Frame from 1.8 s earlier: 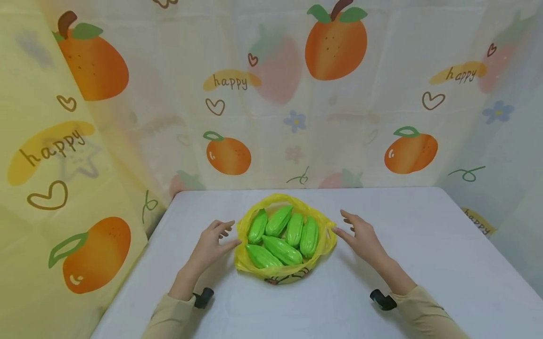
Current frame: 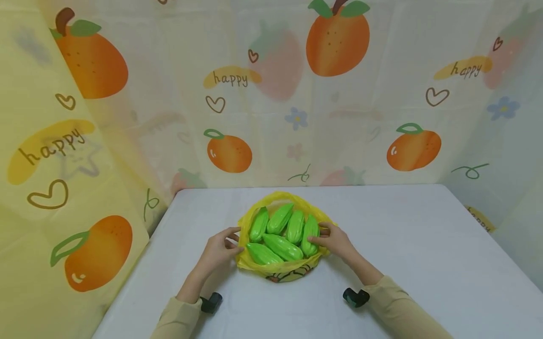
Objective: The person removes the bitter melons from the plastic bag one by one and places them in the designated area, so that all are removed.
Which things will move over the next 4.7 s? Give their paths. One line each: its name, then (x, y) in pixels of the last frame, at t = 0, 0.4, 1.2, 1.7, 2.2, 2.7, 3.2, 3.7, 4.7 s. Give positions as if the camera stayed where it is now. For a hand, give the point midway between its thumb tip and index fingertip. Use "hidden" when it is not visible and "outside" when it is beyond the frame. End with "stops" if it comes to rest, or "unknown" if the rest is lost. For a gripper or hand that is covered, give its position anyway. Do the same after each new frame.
green bitter melon: (310, 235) (309, 236) (308, 234) (309, 232) (313, 227) (317, 224) (322, 220) (330, 217) (345, 212)
right hand: (309, 230) (307, 232) (305, 231) (306, 229) (310, 224) (314, 220) (319, 217) (327, 213) (341, 209)

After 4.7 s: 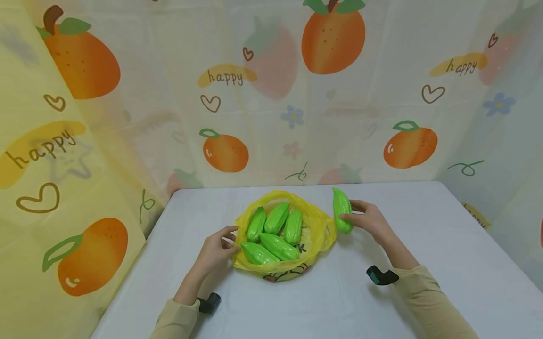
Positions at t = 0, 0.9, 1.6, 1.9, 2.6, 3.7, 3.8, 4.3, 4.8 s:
green bitter melon: (342, 211) (351, 210) (355, 213) stops

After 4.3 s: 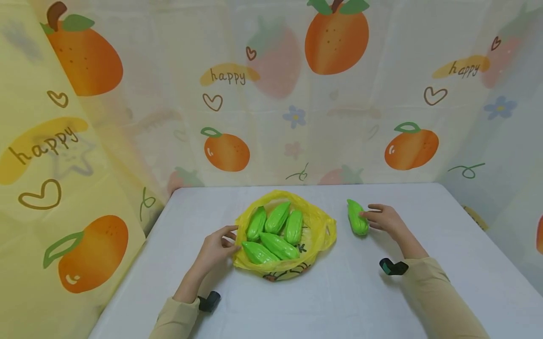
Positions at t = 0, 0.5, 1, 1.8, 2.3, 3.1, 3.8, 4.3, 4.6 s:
right hand: (358, 210) (363, 199) (349, 196) (316, 209) (306, 212) (297, 217) (290, 222) stops

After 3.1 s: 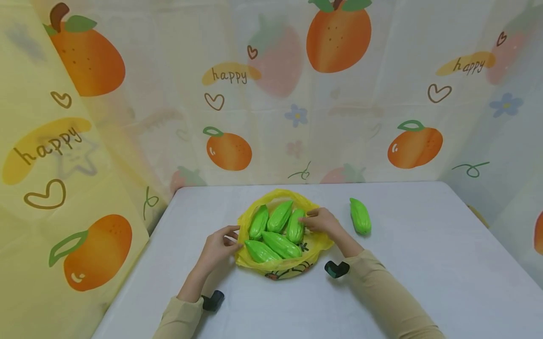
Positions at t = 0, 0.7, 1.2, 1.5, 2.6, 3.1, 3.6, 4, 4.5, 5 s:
green bitter melon: (295, 226) (295, 226) (295, 226) (295, 226) (300, 226) (305, 224) (314, 218) (322, 214) (334, 210) (343, 209)
right hand: (299, 216) (292, 221) (292, 221) (291, 221) (299, 218) (304, 215) (313, 211) (320, 207) (332, 203) (341, 203)

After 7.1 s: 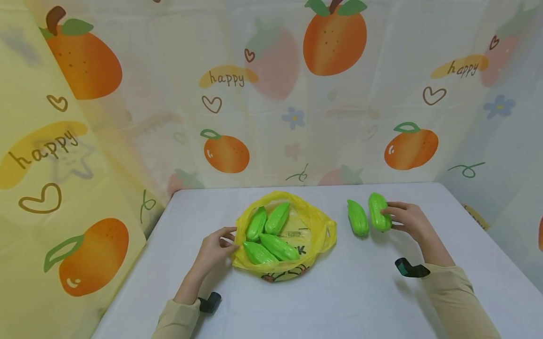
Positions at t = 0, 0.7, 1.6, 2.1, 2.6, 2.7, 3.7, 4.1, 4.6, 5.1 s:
right hand: (378, 207) (381, 211) (381, 215) (381, 215) (380, 215) (380, 215) (391, 205) (383, 200) (361, 198) (339, 201)

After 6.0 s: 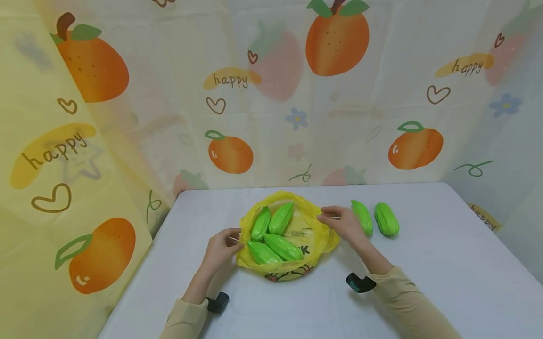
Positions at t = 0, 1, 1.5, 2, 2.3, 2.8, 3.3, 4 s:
green bitter melon: (283, 248) (283, 248) (283, 248) (283, 248) (282, 247) (282, 247) (284, 244) (293, 236)
right hand: (315, 213) (295, 227) (286, 236) (281, 243) (280, 245) (280, 246) (282, 241) (291, 231)

